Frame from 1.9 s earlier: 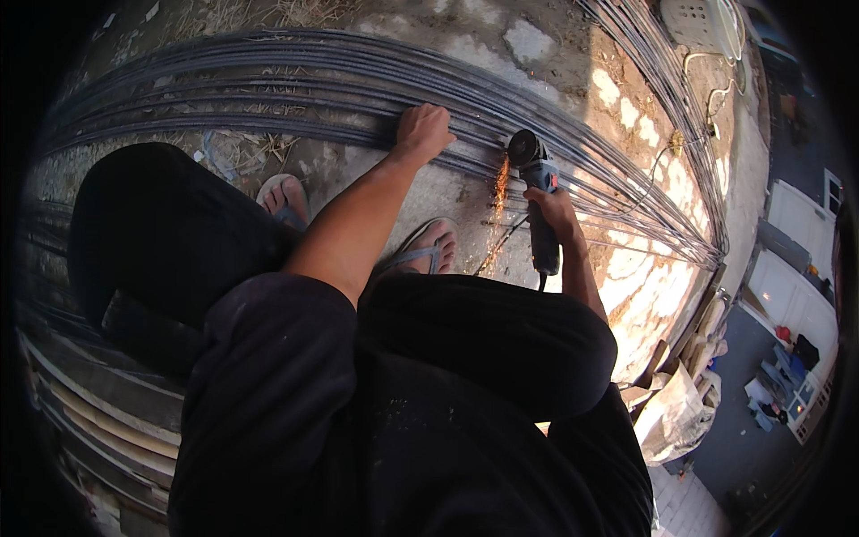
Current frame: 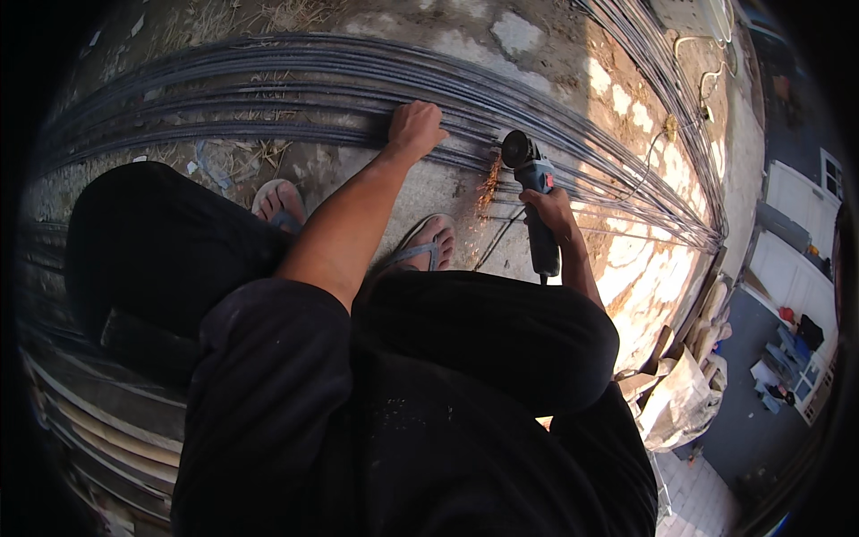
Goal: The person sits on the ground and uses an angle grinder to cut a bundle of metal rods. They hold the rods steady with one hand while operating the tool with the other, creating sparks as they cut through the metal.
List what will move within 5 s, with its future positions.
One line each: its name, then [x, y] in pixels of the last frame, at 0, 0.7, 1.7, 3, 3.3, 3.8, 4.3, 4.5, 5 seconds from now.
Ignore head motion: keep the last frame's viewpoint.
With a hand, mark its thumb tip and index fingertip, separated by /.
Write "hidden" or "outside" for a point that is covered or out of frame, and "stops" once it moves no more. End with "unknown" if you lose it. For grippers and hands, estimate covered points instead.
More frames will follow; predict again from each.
blue and black angle grinder: [534, 189] [530, 200] [536, 207] [521, 187] [530, 178] [530, 177] [527, 176] [527, 178] [531, 171]
bundle of long metal rods: [421, 119] [418, 117] [419, 104] [414, 116] [415, 111] [411, 112] stops
left hand: [445, 135]/[431, 127] [444, 135]/[425, 129] [425, 110]/[412, 94] [426, 130]/[408, 118] [435, 128]/[418, 117] [443, 132]/[426, 119] [443, 128]/[428, 115] [438, 134]/[422, 119] [438, 124]/[420, 115]
right hand: [524, 196]/[529, 205] [519, 204]/[521, 213] [527, 210]/[521, 215] [512, 191]/[517, 198] [520, 182]/[525, 191] [522, 180]/[524, 186] [522, 182]/[526, 184] [519, 183]/[521, 188] [519, 176]/[523, 187]

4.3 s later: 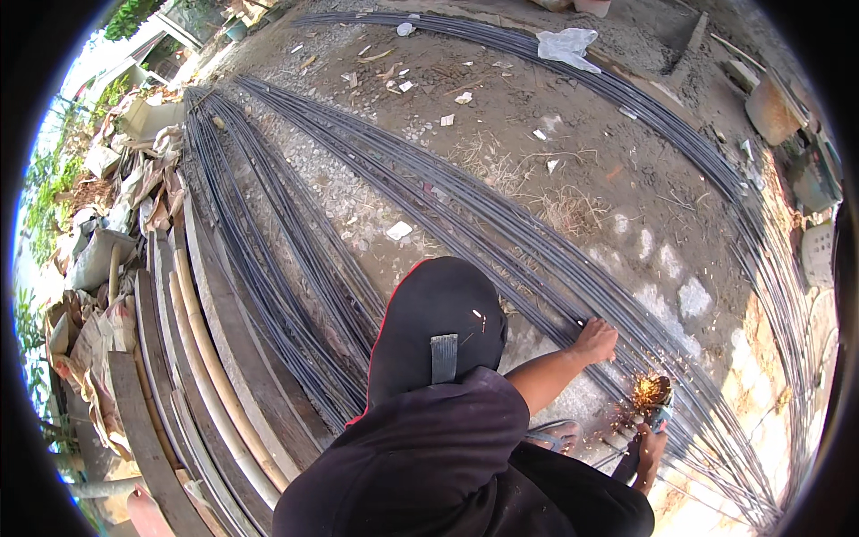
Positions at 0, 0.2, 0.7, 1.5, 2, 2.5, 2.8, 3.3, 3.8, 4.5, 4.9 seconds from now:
right hand: [644, 425]/[645, 428] [641, 425]/[640, 430] [644, 419]/[642, 429] [641, 419]/[640, 429] [644, 422]/[643, 431] [643, 423]/[642, 433] [646, 418]/[645, 428] [648, 420]/[647, 429] [645, 424]/[646, 433] [646, 425]/[646, 435] [637, 437]/[636, 447]

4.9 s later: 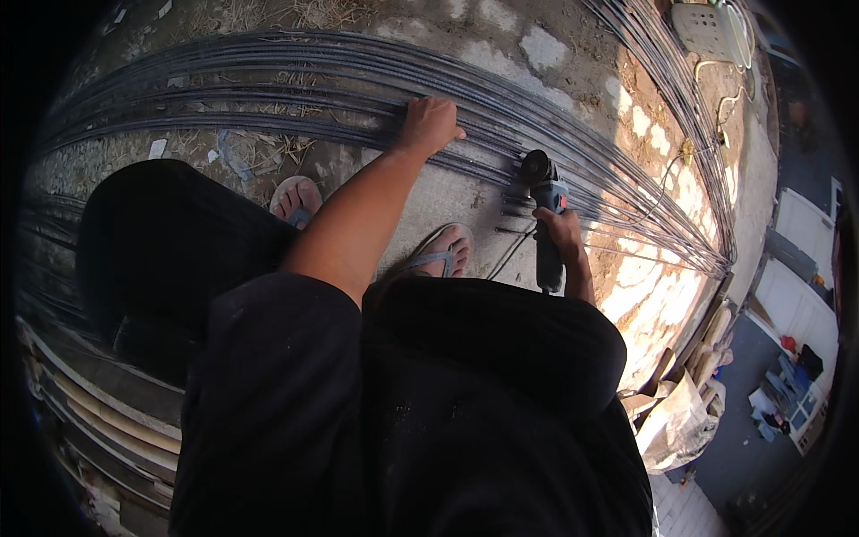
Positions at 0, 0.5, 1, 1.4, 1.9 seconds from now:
blue and black angle grinder: [548, 208] [569, 234] [560, 222] [551, 211] [541, 206]
bundle of long metal rods: [436, 111] [449, 91] [451, 95] [441, 124] [438, 125]
left hand: [463, 134]/[446, 123] [469, 98]/[452, 95] [463, 124]/[436, 107] [461, 141]/[433, 132] [460, 141]/[437, 127]
right hand: [538, 211]/[543, 221] [561, 238]/[555, 241] [550, 222]/[548, 226] [540, 212]/[540, 219] [532, 209]/[536, 217]

